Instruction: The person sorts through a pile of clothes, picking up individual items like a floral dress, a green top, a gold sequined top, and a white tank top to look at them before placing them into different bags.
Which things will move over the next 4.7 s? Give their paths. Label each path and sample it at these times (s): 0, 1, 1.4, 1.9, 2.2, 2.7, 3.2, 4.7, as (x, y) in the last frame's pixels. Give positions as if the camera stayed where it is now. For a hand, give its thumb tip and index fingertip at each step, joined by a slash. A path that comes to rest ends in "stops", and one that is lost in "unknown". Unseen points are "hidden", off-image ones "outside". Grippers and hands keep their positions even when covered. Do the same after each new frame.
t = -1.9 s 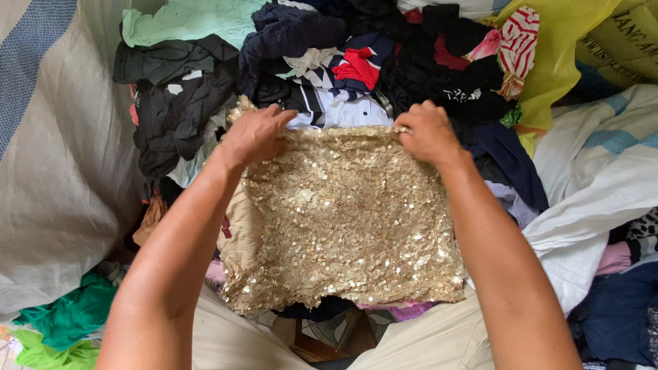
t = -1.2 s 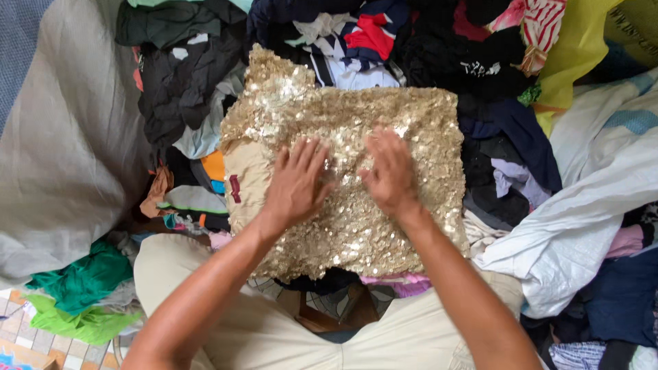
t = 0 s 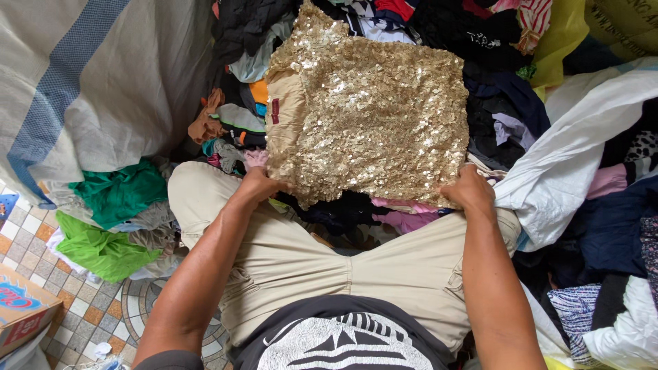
gold sequined top: (365, 118) (383, 110) (370, 114) (360, 116) (361, 114) (361, 115) (367, 108) (355, 128)
left hand: (295, 182)/(279, 184) (207, 101)/(171, 62) (292, 16)/(289, 2) (282, 151)/(257, 146) (284, 164)/(263, 157) (277, 163)/(262, 151) (308, 157)/(307, 150) (243, 180)/(239, 183)
right hand: (434, 190)/(462, 177) outside (490, 66)/(506, 48) (416, 210)/(422, 192) (424, 206)/(427, 198) (427, 205)/(430, 199) (366, 185)/(371, 175) (429, 204)/(420, 196)

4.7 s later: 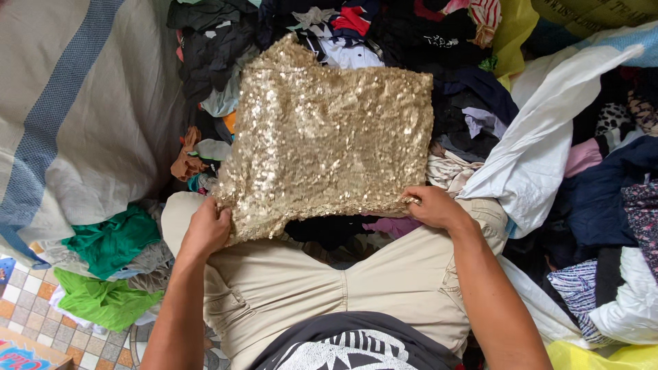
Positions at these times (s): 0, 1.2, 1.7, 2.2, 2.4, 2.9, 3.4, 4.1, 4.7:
gold sequined top: (327, 144) (337, 131) (341, 138) (347, 141) (343, 145) (336, 148) (339, 161) stops
left hand: (226, 210)/(222, 213) (243, 184)/(240, 180) (256, 159)/(242, 133) (299, 101)/(325, 72) (297, 96)/(312, 69) (263, 129)/(258, 130) (300, 183)/(271, 136) (303, 192)/(274, 139) (345, 203)/(338, 169)
right hand: (412, 207)/(402, 200) (435, 169)/(443, 161) (425, 164)/(439, 157) (417, 103)/(418, 78) (418, 109)/(412, 96) (447, 145)/(443, 139) (424, 158)/(448, 155) (430, 164)/(447, 163) (424, 163)/(458, 154)

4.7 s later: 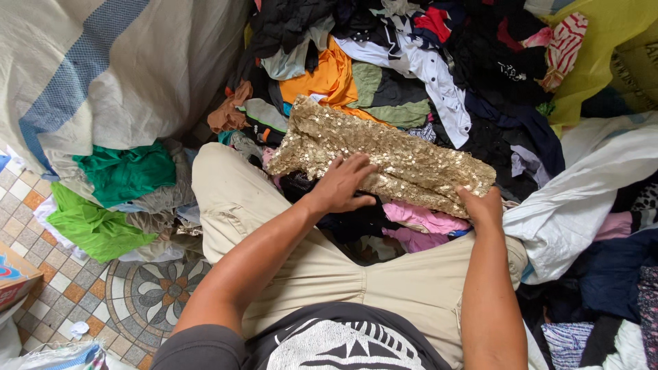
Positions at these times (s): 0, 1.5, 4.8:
gold sequined top: (380, 156) (327, 144) outside
left hand: (377, 204)/(378, 168) (313, 132)/(277, 120) unknown
right hand: (458, 187)/(492, 187) (350, 147)/(373, 130) outside

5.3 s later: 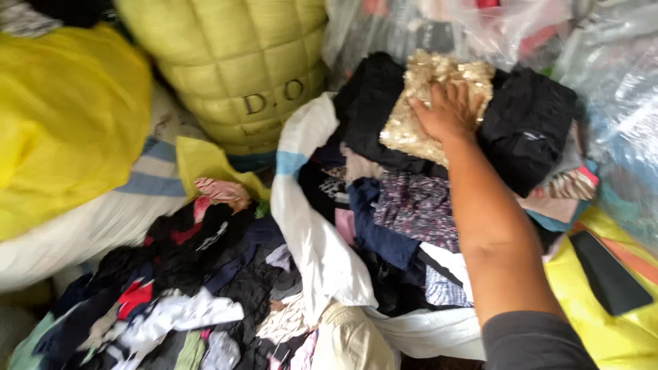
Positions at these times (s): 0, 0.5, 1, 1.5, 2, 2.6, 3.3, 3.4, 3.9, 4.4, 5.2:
off-white tank top with red tag: hidden outside outside outside outside outside outside outside (187, 305) (219, 360) outside
left hand: (230, 337)/(227, 330) outside outside outside outside outside outside outside outside outside outside

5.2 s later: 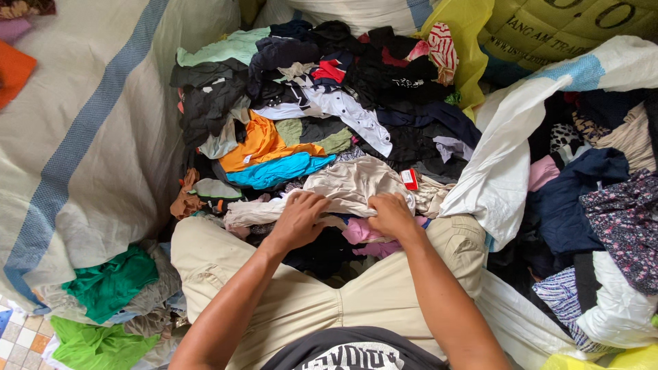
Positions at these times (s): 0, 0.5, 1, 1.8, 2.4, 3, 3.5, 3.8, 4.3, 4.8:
off-white tank top with red tag: (344, 191) (354, 196) (345, 119) (328, 183) (312, 123) (321, 170) (321, 178) (319, 182) (320, 176) (321, 177)
left hand: (323, 227)/(331, 204) (331, 208)/(334, 192) (254, 133)/(238, 122) (242, 227)/(250, 223) (174, 115)/(171, 112) (216, 230)/(220, 222) (210, 231)/(212, 224) (210, 229)/(212, 223) (212, 199)/(213, 199) (212, 201)/(213, 198)
right hand: (371, 219)/(371, 212) (402, 192)/(404, 182) (455, 95)/(464, 97) (413, 226)/(408, 226) (445, 120)/(451, 110) (408, 208)/(412, 198) (407, 212)/(418, 213) (419, 204)/(419, 207) (421, 185)/(417, 181) (420, 181)/(418, 177)

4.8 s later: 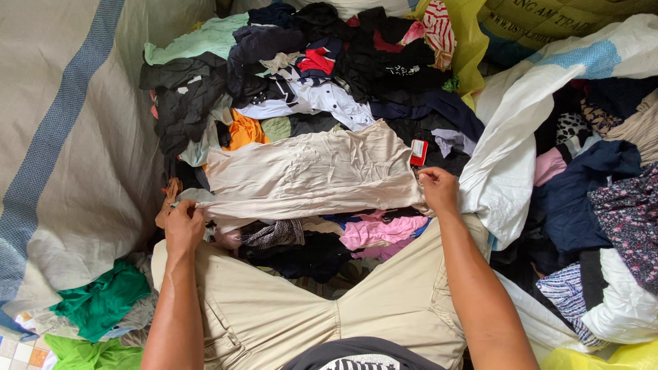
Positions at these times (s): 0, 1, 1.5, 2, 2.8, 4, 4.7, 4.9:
off-white tank top with red tag: (314, 177) (316, 173) (317, 173) (313, 182) (313, 189) (300, 198) (291, 198) (296, 198)
left hand: (199, 209)/(199, 205) (288, 167)/(276, 133) (280, 169)/(273, 152) (234, 178)/(229, 172) (233, 202)/(210, 203) (256, 192)/(241, 185) (240, 203)/(238, 205) (260, 202)/(258, 202)
right hand: (419, 176)/(416, 172) (374, 144)/(374, 117) (371, 144)/(360, 121) (393, 158)/(389, 155) (375, 205)/(379, 194) (374, 198)/(371, 190) (277, 242)/(280, 197) (275, 242)/(286, 198)

